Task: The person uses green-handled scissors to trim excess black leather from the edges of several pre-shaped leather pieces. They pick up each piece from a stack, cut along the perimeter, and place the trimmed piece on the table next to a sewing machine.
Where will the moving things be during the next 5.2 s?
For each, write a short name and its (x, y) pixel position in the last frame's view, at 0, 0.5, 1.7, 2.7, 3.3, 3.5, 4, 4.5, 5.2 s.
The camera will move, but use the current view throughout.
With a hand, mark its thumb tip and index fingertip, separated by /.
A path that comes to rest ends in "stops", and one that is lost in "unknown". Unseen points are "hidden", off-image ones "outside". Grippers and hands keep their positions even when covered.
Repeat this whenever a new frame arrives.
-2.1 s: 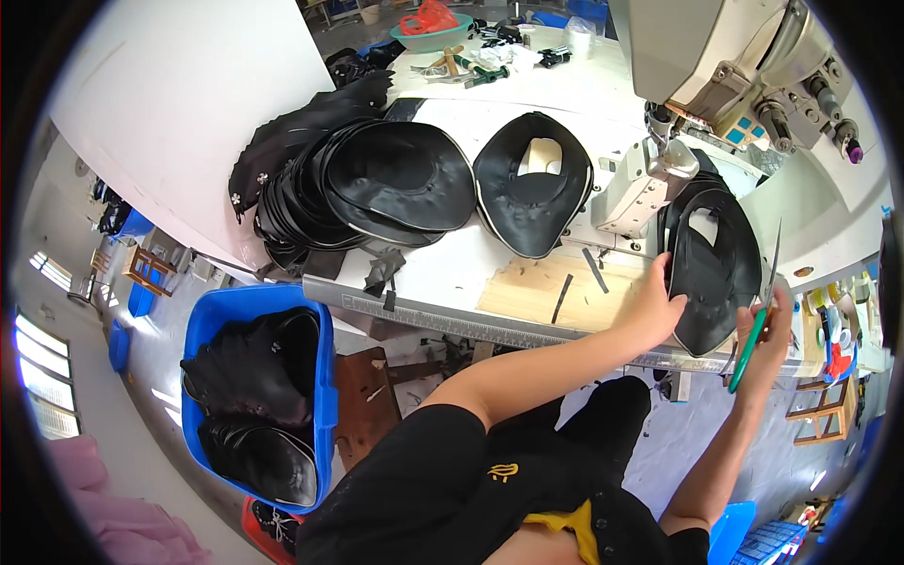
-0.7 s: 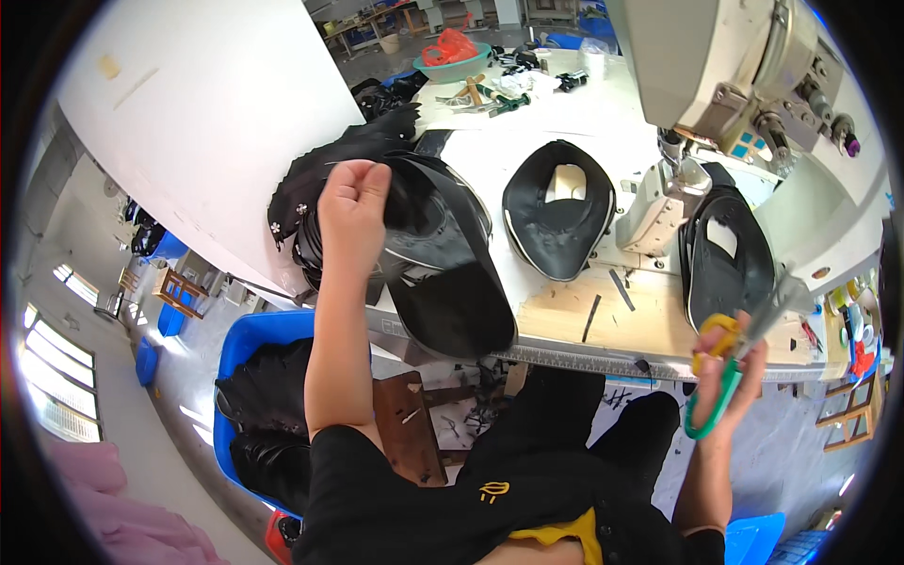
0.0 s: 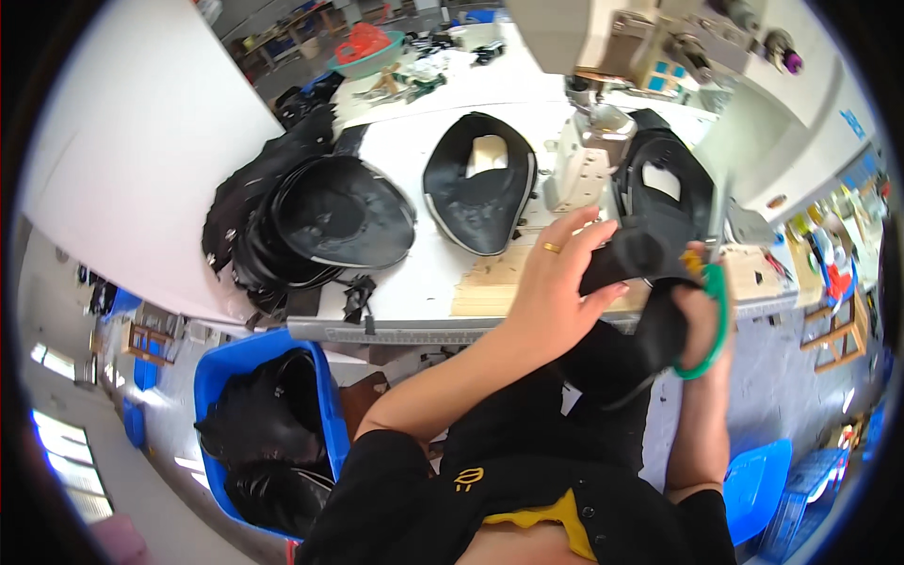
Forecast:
green and yellow handled scissors: (710, 271) (738, 202) (675, 138) (710, 317) (671, 329) (662, 331) (600, 322) (542, 335) (492, 294)
black leather shoe upper: (629, 318) (688, 269) (668, 209) (670, 200) stops
black leather shoe upper: (343, 212) (343, 212) (343, 212) (349, 215) (349, 217) (355, 230) (450, 315) (540, 370) (510, 379)
left hand: (608, 276)/(601, 228) (664, 306)/(643, 253) (648, 215)/(642, 198) (295, 202)/(289, 191) (294, 196)/(290, 198) (286, 194)/(286, 201) (391, 222)/(402, 230) (512, 277)/(524, 282) (494, 320)/(504, 322)
right hand: (681, 289)/(691, 244) (720, 209)/(727, 188) (677, 141)/(686, 120) (693, 332)/(712, 298) (661, 343)/(676, 312) (652, 347)/(665, 313) (569, 358)/(591, 298) (547, 351)/(532, 304) (495, 317)/(481, 270)

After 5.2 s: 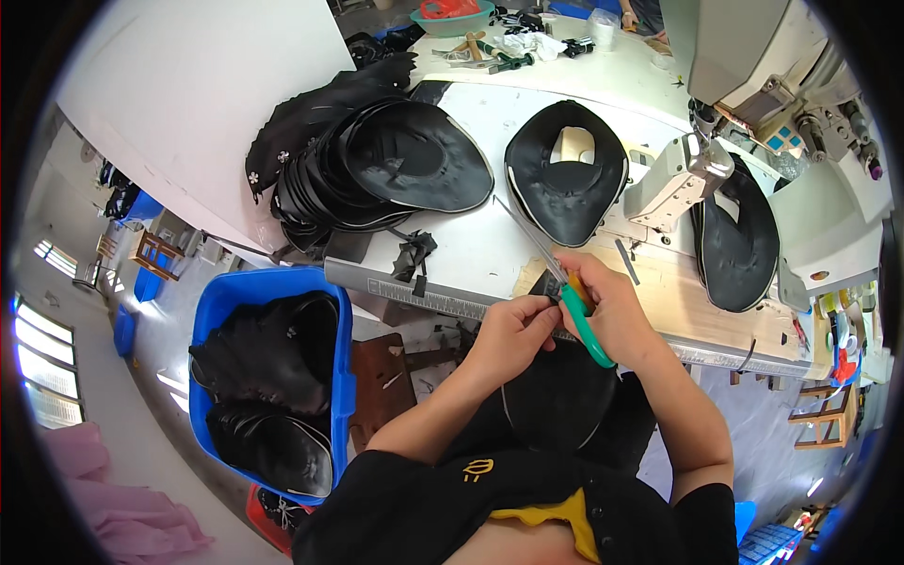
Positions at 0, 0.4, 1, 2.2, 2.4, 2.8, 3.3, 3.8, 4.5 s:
green and yellow handled scissors: (565, 285) (580, 277) (591, 260) (638, 330) (635, 327) (640, 333) (633, 336) (633, 347) (649, 387)
black leather shoe upper: (557, 374) (557, 374) (563, 373) (576, 369) (573, 370) (573, 369) (567, 365) (567, 365) (587, 392)
small black leather scrap: hidden hidden hidden (572, 307) (572, 304) (583, 297) (409, 248) hidden hidden
left hand: (557, 312)/(563, 316) (559, 311)/(561, 319) (554, 310)/(556, 309) (568, 313)/(574, 323) (574, 315)/(576, 323) (579, 295)/(581, 281) (410, 257)/(407, 250) (541, 287)/(552, 253) (564, 380)/(568, 340)
right hand: (562, 309)/(560, 259) (569, 309)/(573, 264) (579, 287)/(587, 246) (635, 357)/(645, 308) (635, 352)/(643, 306) (645, 355)/(651, 315) (628, 361)/(639, 317) (625, 372)/(641, 327) (623, 385)/(654, 360)

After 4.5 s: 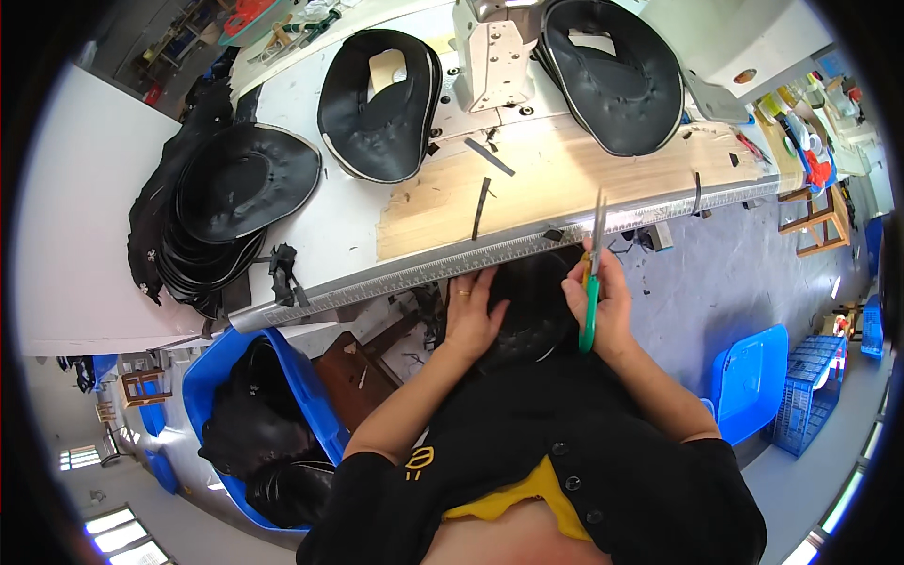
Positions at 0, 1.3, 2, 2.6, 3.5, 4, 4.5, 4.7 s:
green and yellow handled scissors: (592, 275) (662, 238) (579, 306) (573, 314) (565, 318) (557, 319) (564, 310) (568, 295)
black leather shoe upper: (528, 308) (487, 307) (472, 326) (460, 331) (470, 342) (475, 340) (479, 334) (484, 328)
left hand: (506, 302)/(486, 263) (355, 384)/(405, 333) (445, 317)/(439, 285) (449, 327)/(437, 288) (483, 346)/(475, 324) (491, 340)/(486, 321) (485, 331)/(483, 309) (488, 332)/(484, 313)
right hand: (562, 285)/(583, 244) (618, 272)/(622, 201) (593, 337)/(588, 278) (598, 329)/(576, 284) (600, 329)/(560, 287) (585, 332)/(550, 286) (590, 321)/(569, 270) (591, 311)/(574, 260)

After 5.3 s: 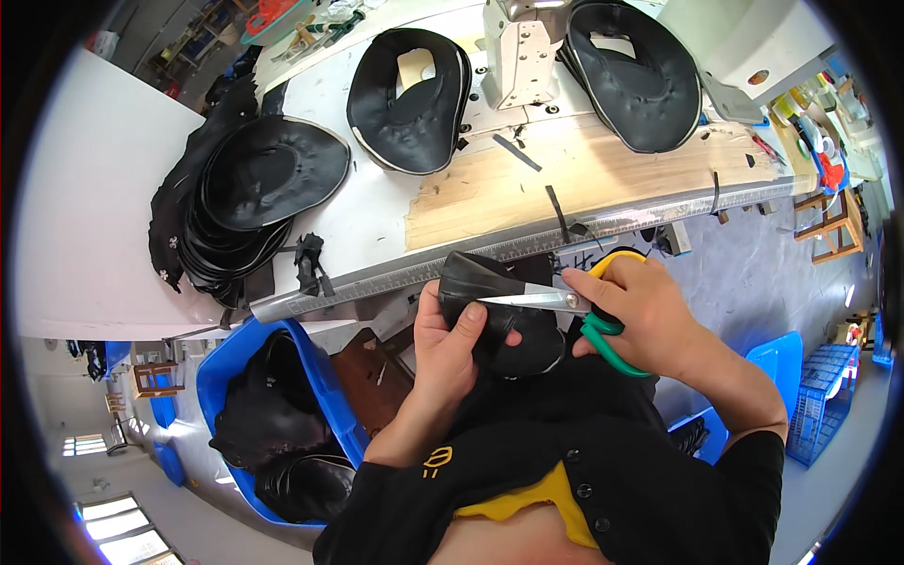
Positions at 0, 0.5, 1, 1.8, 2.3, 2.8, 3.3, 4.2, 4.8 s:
green and yellow handled scissors: (576, 301) (579, 308) (575, 309) (586, 310) (581, 307) (561, 300) (581, 300) (580, 279) (582, 239)
black leather shoe upper: (501, 316) (499, 315) (499, 320) (501, 315) (501, 316) (508, 316) (507, 314) (496, 301) (499, 295)
left hand: (479, 300)/(464, 279) (496, 320)/(484, 303) (502, 328)/(494, 307) (500, 313)/(494, 293) (497, 313)/(491, 291) (511, 319)/(505, 299) (506, 313)/(500, 291) (468, 279)/(462, 261) (476, 272)/(478, 254)
right hand: (586, 350)/(575, 277) (592, 350)/(576, 279) (586, 347)/(568, 280) (595, 353)/(581, 282) (591, 360)/(577, 288) (571, 345)/(561, 276) (589, 353)/(577, 282) (606, 293)/(585, 253) (602, 264)/(581, 220)

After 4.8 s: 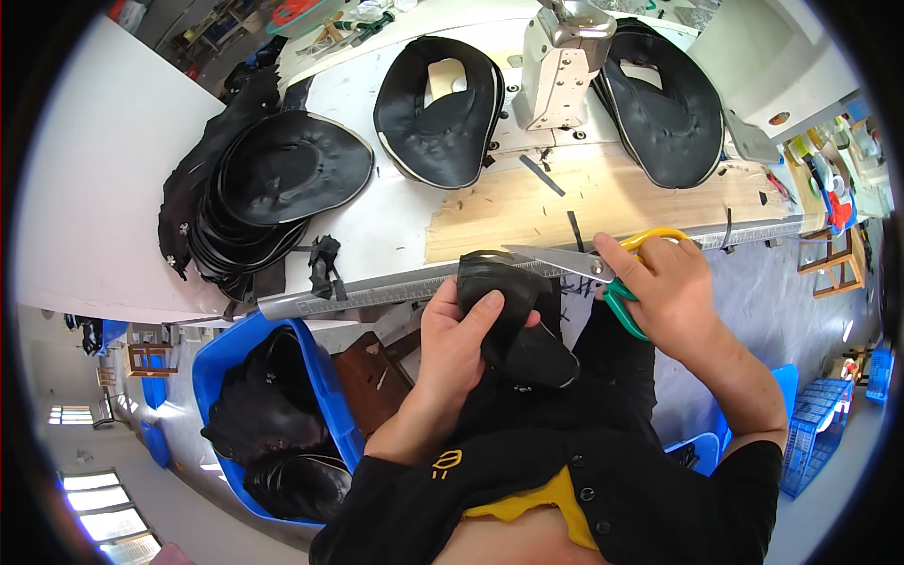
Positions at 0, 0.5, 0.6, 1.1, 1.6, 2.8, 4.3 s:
green and yellow handled scissors: (600, 268) (593, 271) (589, 283) (583, 292) (554, 265) (646, 257) (709, 181)
black leather shoe upper: (516, 316) (513, 316) (513, 318) (515, 323) (538, 338) (462, 186) (672, 108)
small stack of black leather uppers: (438, 113) (438, 113) (438, 113) (438, 113) (438, 113) (427, 75) (416, 104)
left hand: (495, 292)/(498, 273) (506, 293)/(498, 276) (510, 294)/(498, 277) (508, 305)/(501, 294) (531, 340)/(523, 328) (421, 166)/(406, 131) (645, 162)/(641, 104)
right hand: (617, 293)/(602, 250) (611, 294)/(595, 249) (610, 294)/(591, 251) (602, 307)/(589, 254) (556, 294)/(535, 230) (619, 281)/(624, 232) (691, 176)/(716, 158)

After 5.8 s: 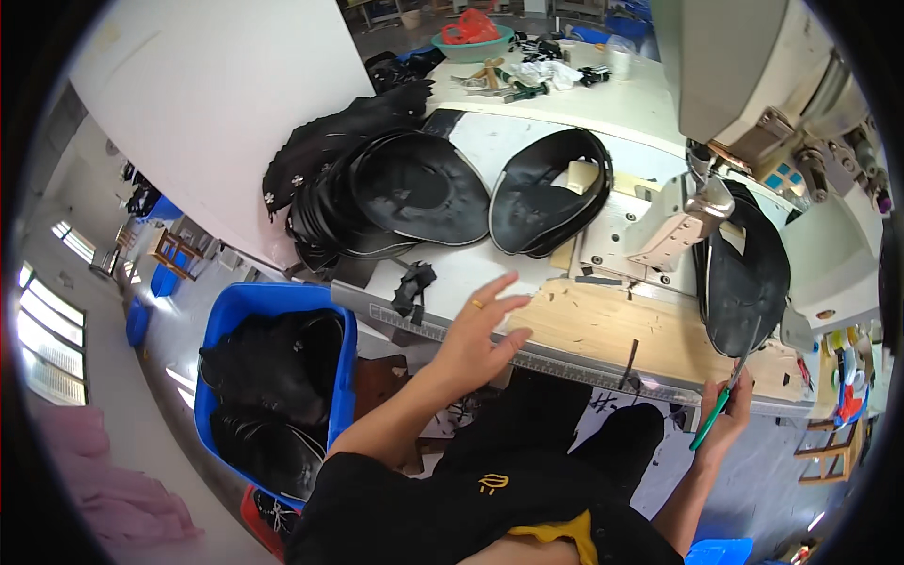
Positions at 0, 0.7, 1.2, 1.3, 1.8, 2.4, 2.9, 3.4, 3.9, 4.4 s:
green and yellow handled scissors: (727, 391) (687, 399) (666, 415) (668, 417) (636, 399) (582, 364) (617, 296) (610, 290) (673, 369) (662, 379)
black leather shoe upper: (420, 189) (418, 191) (421, 198) (418, 198) (424, 282) (545, 397) (557, 372) (560, 387) (587, 386) (595, 383)
left hand: (520, 331)/(521, 298) (353, 161)/(346, 158) (361, 183)/(358, 177) (352, 176)/(344, 176) (406, 195)/(394, 199) (579, 285)/(586, 303) (579, 335)/(583, 336) (571, 339)/(581, 345) (580, 345)/(593, 350) (604, 357)/(616, 350)
right hand: (711, 385)/(737, 359) (674, 397)/(698, 371) (655, 415)/(678, 389) (655, 418)/(679, 392) (602, 408)/(638, 363) (579, 376)/(588, 332) (588, 324)/(609, 269) (591, 315)/(607, 269) (640, 391)/(670, 326) (658, 406)/(677, 357)

